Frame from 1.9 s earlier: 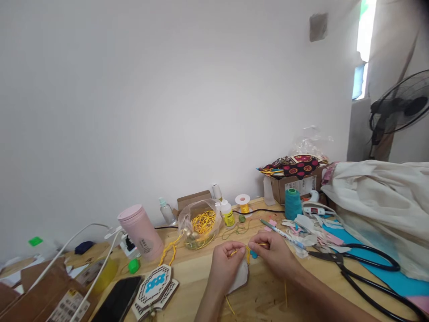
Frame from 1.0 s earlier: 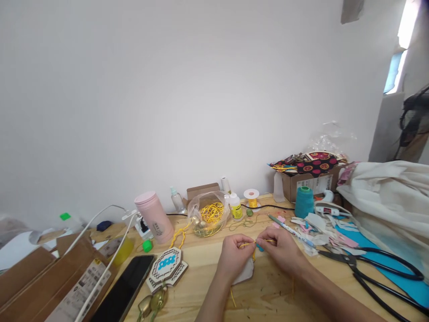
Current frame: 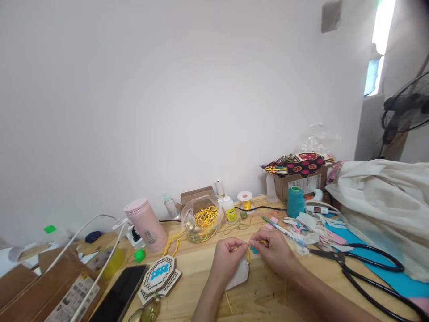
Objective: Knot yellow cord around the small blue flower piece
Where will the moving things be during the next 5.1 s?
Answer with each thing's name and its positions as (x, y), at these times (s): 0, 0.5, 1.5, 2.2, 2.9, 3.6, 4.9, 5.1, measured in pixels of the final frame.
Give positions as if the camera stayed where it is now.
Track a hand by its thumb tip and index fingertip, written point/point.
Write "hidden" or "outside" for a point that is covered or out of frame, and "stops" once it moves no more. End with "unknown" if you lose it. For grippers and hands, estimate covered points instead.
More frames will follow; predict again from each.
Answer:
right hand: (251, 240)/(251, 247) (253, 236)/(252, 244) (255, 235)/(252, 243) (251, 239)/(249, 245) (254, 238)/(253, 245) (256, 233)/(258, 243) (255, 238)/(255, 243) (260, 232)/(258, 234)

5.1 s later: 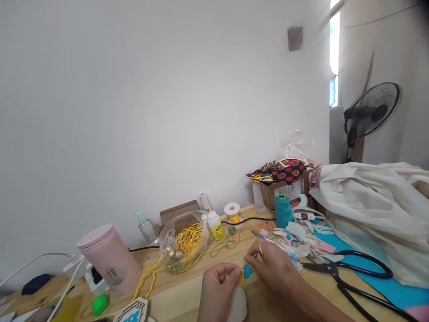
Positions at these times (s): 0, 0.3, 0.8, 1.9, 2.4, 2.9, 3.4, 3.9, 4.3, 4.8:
white octagonal fabric pendant: (238, 305) (239, 292) (235, 303) (236, 310) stops
left hand: (243, 268)/(243, 272) (239, 268)/(241, 273) (236, 266)/(238, 269) (237, 271)/(241, 275) (239, 267)/(239, 274) (238, 267)/(238, 272) (237, 269)/(237, 269) (237, 269)/(235, 265) (241, 271)/(237, 265) (236, 271)/(232, 266)
right hand: (251, 253)/(249, 255) (269, 224)/(270, 209) (243, 258)/(244, 272) (239, 275)/(231, 262) (241, 274)/(234, 271) (242, 270)/(241, 273) (243, 270)/(240, 272) (241, 269)/(237, 274) (243, 267)/(238, 275) (257, 254)/(257, 258)

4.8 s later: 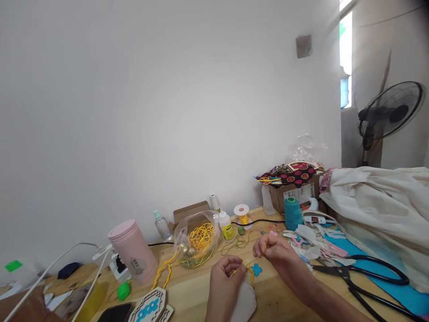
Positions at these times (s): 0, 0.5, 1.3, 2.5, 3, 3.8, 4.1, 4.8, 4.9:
left hand: (246, 267)/(242, 262) (249, 268)/(245, 264) (252, 269)/(250, 269) (252, 270)/(252, 273) stops
right hand: (266, 250)/(267, 254) (251, 265)/(249, 266) (255, 260)/(252, 267) (256, 247)/(255, 255) (258, 244)/(258, 254) (249, 267)/(251, 271) (252, 262)/(254, 270) (255, 256)/(256, 267) (255, 256)/(257, 267)

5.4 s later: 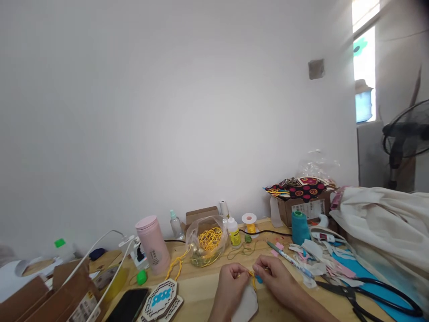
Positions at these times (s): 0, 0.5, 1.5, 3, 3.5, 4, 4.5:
white octagonal fabric pendant: (247, 302) (243, 312) (248, 315) (241, 311) stops
left hand: (249, 272)/(252, 276) (252, 273)/(255, 277) (247, 279)/(254, 279) (251, 265)/(253, 269) (250, 266)/(252, 270) (250, 265)/(252, 269) (250, 268)/(253, 265)
right hand: (256, 265)/(257, 276) (256, 269)/(255, 278) (256, 277)/(252, 281) (253, 262)/(252, 270) stops

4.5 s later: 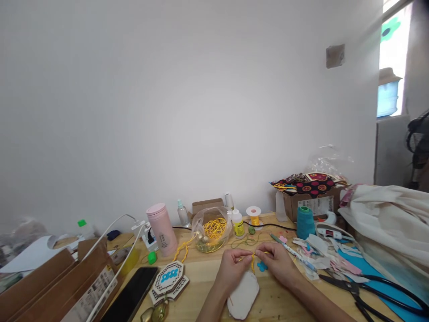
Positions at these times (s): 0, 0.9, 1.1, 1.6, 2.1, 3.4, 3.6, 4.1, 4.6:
white octagonal fabric pendant: (243, 295) (246, 299) (246, 300) (243, 297) (244, 297) (245, 301) (244, 301) stops
left hand: (253, 256)/(256, 254) (257, 260)/(256, 263) (256, 259)/(256, 263) (256, 258)/(255, 256) (256, 259)/(253, 259) stops

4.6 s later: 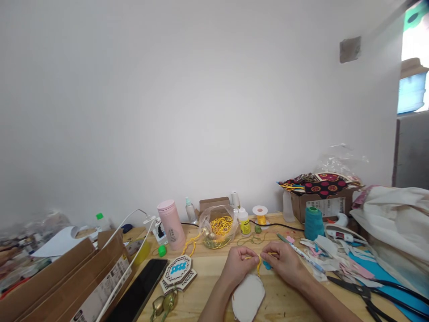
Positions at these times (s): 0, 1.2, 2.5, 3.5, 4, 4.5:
white octagonal fabric pendant: (248, 298) (247, 301) (248, 302) (251, 305) (251, 309) (251, 305)

